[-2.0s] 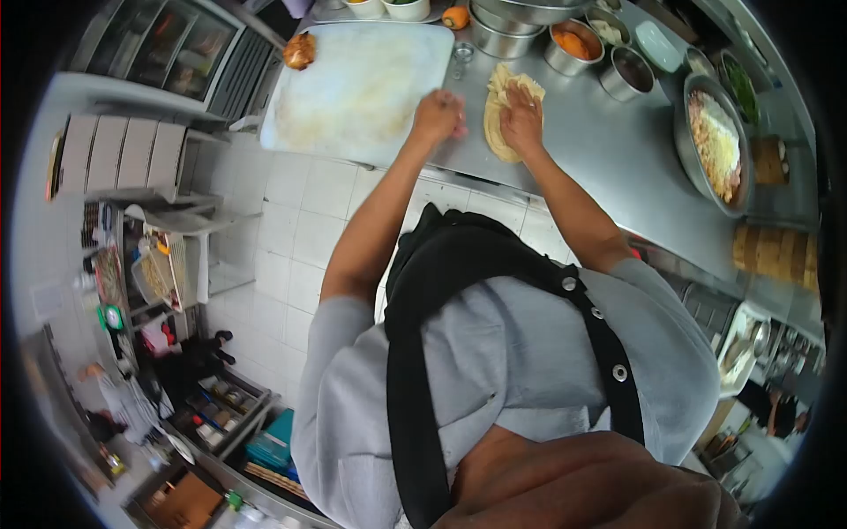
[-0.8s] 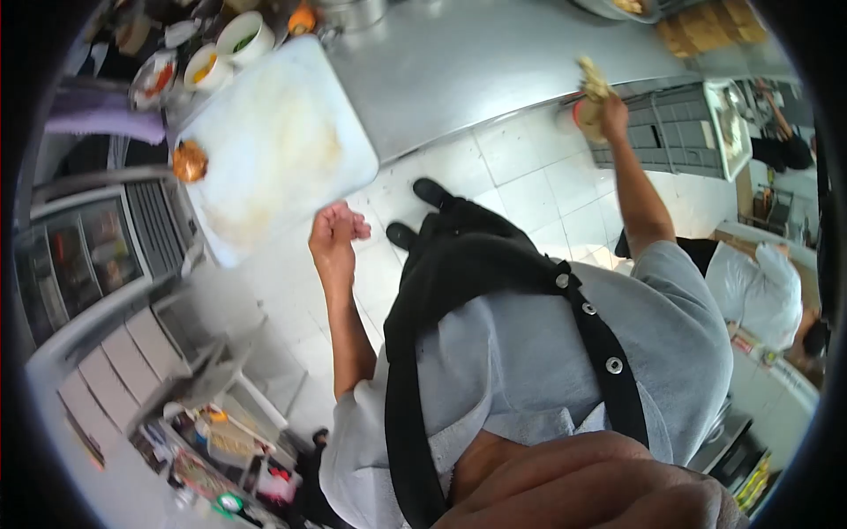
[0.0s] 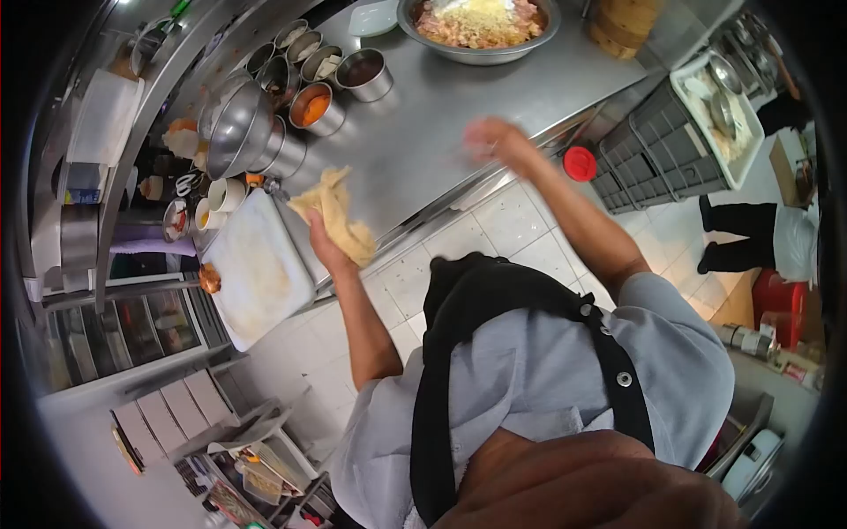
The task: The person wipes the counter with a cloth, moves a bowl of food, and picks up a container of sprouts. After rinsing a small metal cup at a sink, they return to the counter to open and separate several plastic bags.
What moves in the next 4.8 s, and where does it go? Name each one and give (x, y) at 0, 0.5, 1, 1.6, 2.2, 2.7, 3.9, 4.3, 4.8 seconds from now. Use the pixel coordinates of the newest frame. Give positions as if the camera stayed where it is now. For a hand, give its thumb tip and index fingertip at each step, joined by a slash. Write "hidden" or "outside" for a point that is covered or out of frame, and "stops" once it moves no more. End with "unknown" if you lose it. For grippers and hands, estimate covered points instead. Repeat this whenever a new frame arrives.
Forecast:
yellow cloth: (335, 214) (425, 127) (460, 29) (514, 155) (603, 113) (445, 188) (352, 475) (349, 335) (385, 181)
large steel bowl of minced meat: (478, 22) (481, 11) (543, 39) (539, 19) (479, 83) stops
left hand: (317, 207)/(330, 190) (440, 105)/(427, 90) (483, 19)/(478, 10) (536, 141)/(535, 126) (615, 92)/(615, 82) (468, 192)/(468, 192) outside (403, 384)/(355, 390) outside
right hand: (479, 127)/(468, 126) (549, 38)/(549, 43) (631, 82)/(625, 86) (567, 56)/(562, 62) (662, 173)/(657, 177) (526, 147)/(502, 162) (414, 472)/(402, 477) (353, 324)/(343, 332) (369, 196)/(342, 189)

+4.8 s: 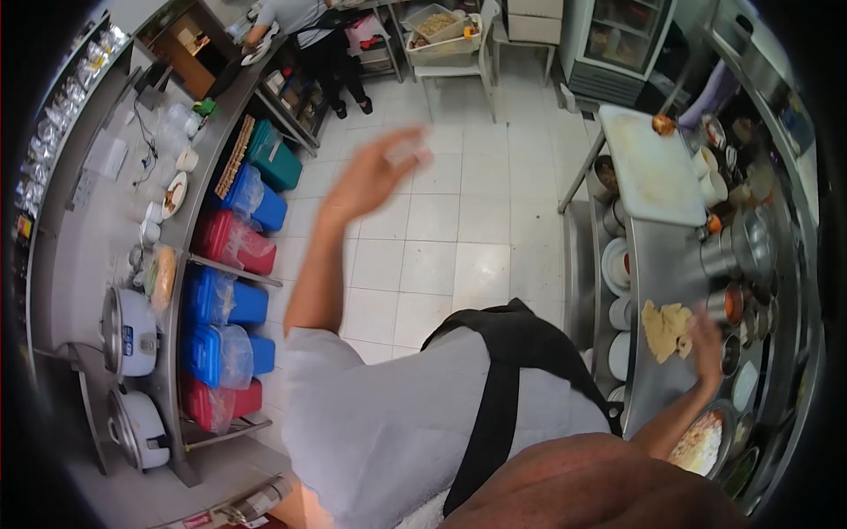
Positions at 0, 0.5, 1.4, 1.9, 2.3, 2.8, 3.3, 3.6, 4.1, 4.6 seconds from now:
left hand: (425, 158)/(425, 133) outside unknown

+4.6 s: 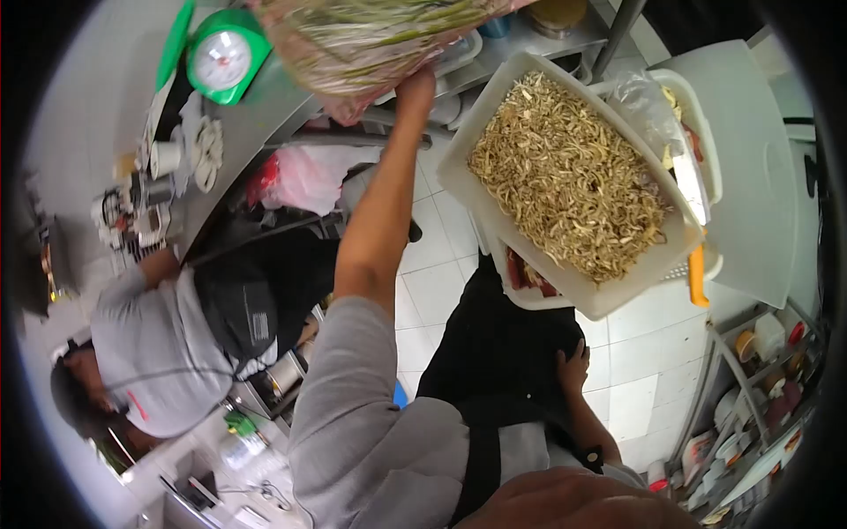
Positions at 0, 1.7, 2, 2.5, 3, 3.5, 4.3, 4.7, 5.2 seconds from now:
pack of clear plastic bags: hidden (394, 239) (598, 388) (647, 505) hidden (756, 480) (756, 480) hidden hidden
left hand: (432, 51)/(438, 52) (397, 270)/(394, 269) (590, 428)/(582, 425) outside unknown
right hand: (560, 353)/(584, 339) (529, 394)/(532, 392) (590, 433)/(587, 420) outside unknown

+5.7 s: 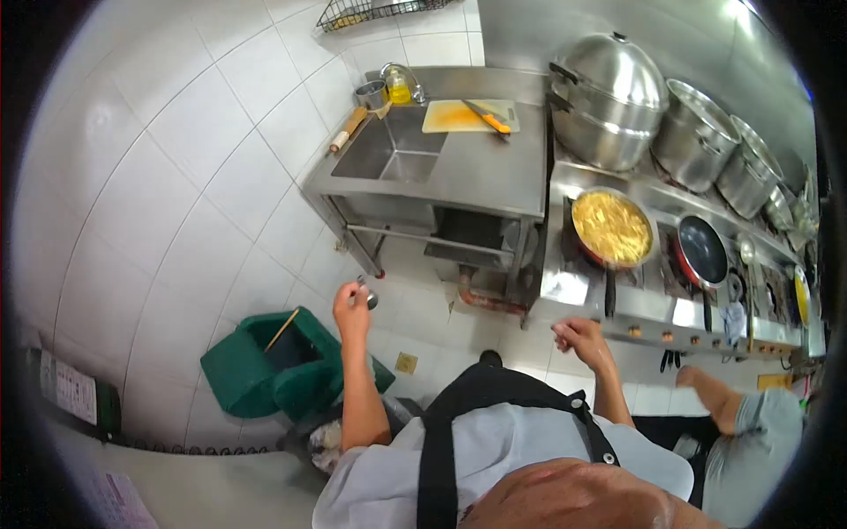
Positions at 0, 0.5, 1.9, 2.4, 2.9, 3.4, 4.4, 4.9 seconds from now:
small metal measuring scoop: (369, 299) (326, 207) hidden (380, 98) (472, 29) hidden hidden outside
small steel measuring cup: hidden hidden hidden (487, 15) (469, 122) (498, 134) (491, 129) (482, 53)
left hand: (363, 290)/(358, 289) (318, 207)/(317, 209) (392, 90)/(394, 92) (385, 117)/(389, 111) (466, 21)/(463, 24) outside outside (467, 13)/(459, 2)
right hand: (559, 327)/(557, 337) (458, 39)/(460, 36) outside (489, 14)/(489, 14) (465, 121)/(476, 121) (494, 131)/(505, 134) (488, 125)/(499, 129) (487, 51)/(491, 49)

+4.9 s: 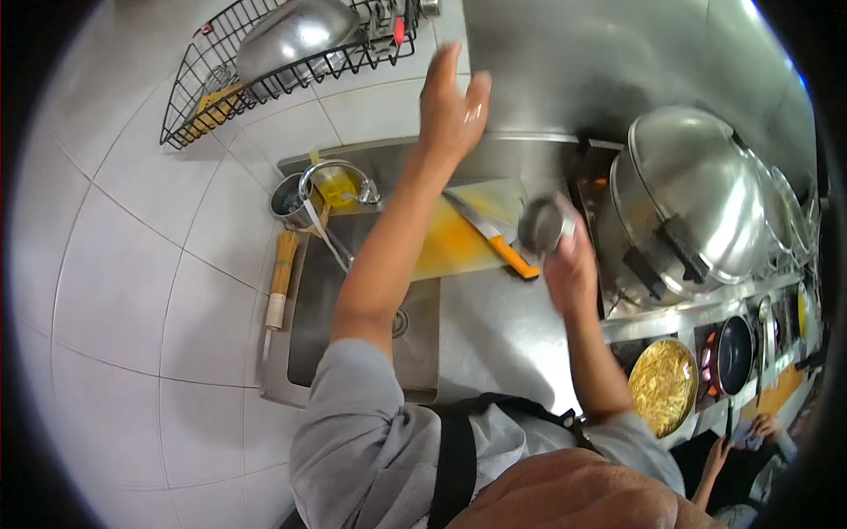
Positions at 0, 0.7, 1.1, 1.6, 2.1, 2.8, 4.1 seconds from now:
small steel measuring cup: (544, 226) (483, 10) hidden hidden hidden hidden hidden
left hand: (483, 79)/(454, 43) (386, 323)/(386, 315) (394, 316)/(396, 310) (399, 316)/(402, 310) unknown
right hand: (567, 240)/(557, 199) outside/(478, 5) outside outside outside outside outside

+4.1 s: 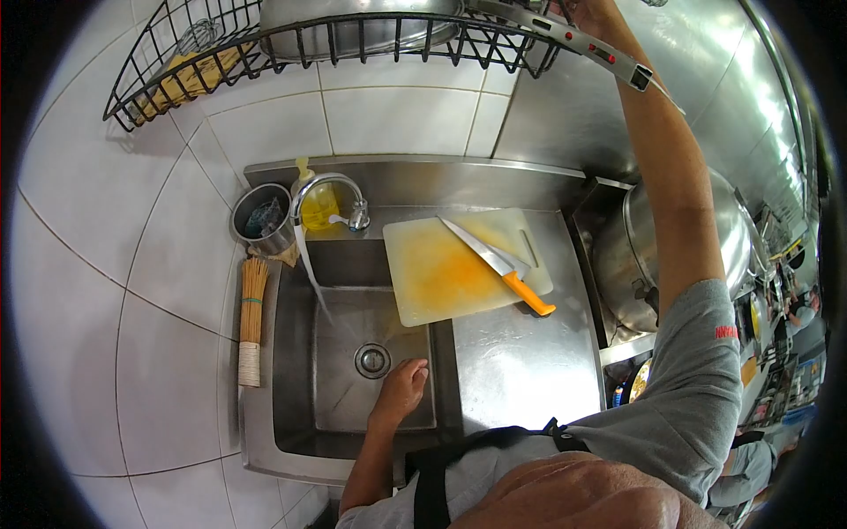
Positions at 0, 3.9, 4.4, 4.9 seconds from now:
left hand: (424, 372)/(425, 363) (367, 364)/(372, 352) (595, 514)/(596, 508) (640, 450)/(630, 449)

